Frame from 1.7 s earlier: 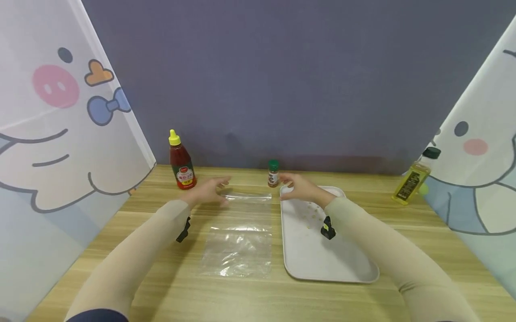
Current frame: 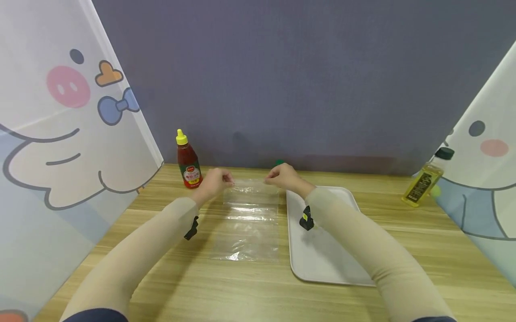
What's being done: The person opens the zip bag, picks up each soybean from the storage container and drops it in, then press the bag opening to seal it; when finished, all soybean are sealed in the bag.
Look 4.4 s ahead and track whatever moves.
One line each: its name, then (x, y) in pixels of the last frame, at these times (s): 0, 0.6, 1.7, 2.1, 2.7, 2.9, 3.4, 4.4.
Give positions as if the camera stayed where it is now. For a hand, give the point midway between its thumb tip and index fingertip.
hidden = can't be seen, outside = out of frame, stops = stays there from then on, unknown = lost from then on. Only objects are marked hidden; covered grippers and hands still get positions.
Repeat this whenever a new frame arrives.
clear plastic zip bag: (250, 219) (250, 222) (250, 227) (251, 230) (251, 231) stops
left hand: (230, 186) (232, 193) (249, 196) (251, 198) (252, 200) (253, 200) (254, 199) (253, 208)
right hand: (265, 183) (259, 188) (258, 195) stops

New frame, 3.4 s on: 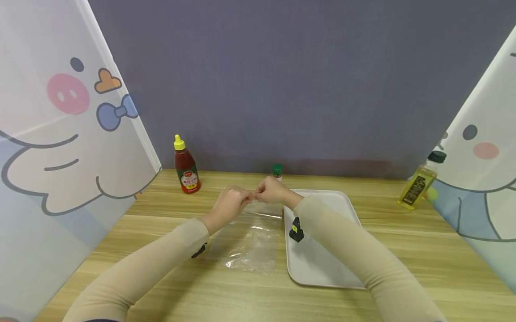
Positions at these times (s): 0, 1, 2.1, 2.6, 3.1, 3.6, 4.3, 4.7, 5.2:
left hand: (251, 203) (250, 211) (258, 233) (256, 219) (252, 217) (245, 207) (235, 199) (236, 202) (237, 208)
right hand: (254, 201) (256, 202) (260, 192) (260, 195) (270, 208) (272, 205) (271, 203) (274, 200) (280, 199)

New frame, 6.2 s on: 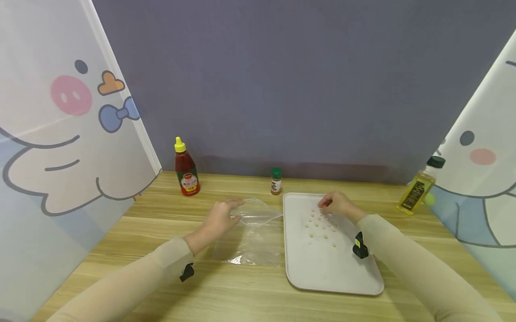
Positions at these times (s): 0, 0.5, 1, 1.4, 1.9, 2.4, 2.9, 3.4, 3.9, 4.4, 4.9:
small yellow soybean: (319, 207) (319, 209) (315, 196) (301, 181) (274, 186) (257, 199) hidden hidden hidden hidden hidden
right hand: (322, 212) (322, 213) (318, 198) (304, 186) (275, 190) (257, 203) (268, 194) (298, 192) (315, 206) (315, 215) (314, 211)

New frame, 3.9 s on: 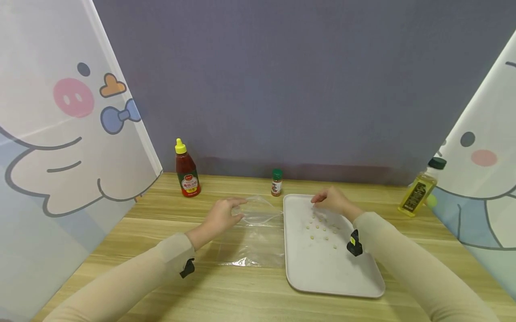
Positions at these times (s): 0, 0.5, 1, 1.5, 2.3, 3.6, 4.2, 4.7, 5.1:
small yellow soybean: (313, 211) (312, 211) (312, 210) (303, 195) (265, 195) hidden hidden hidden hidden
right hand: (315, 207) (315, 216) (314, 212) (305, 198) (265, 198) (305, 199) (324, 215) (323, 221) (322, 214)

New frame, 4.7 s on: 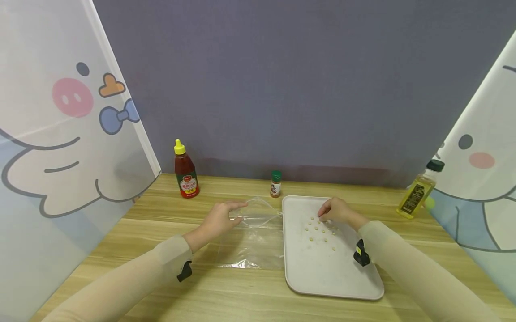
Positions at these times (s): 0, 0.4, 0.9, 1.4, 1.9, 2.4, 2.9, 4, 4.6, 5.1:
small yellow soybean: (319, 218) (319, 211) (301, 199) (269, 198) (259, 203) hidden hidden hidden hidden hidden
small yellow soybean: (312, 218) (312, 218) (312, 218) (312, 218) (312, 218) (312, 218) (312, 218) (312, 213) (295, 200) (268, 200)
right hand: (322, 223) (322, 216) (303, 201) (269, 201) (260, 206) (288, 202) (311, 213) (314, 217) (297, 204) (268, 204)

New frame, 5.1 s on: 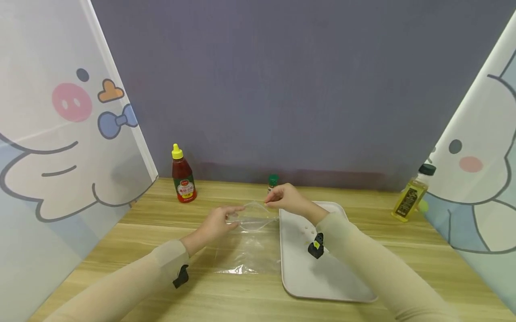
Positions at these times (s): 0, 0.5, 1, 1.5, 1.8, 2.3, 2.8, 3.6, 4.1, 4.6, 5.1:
small yellow soybean: hidden hidden hidden hidden hidden (321, 224) (322, 225) (313, 206) (293, 201) (265, 203) (258, 203)
right hand: (265, 207) (254, 209) (267, 204) (289, 203) (308, 209) (324, 225) (324, 229) (316, 209) (294, 204) (264, 205) (257, 206)

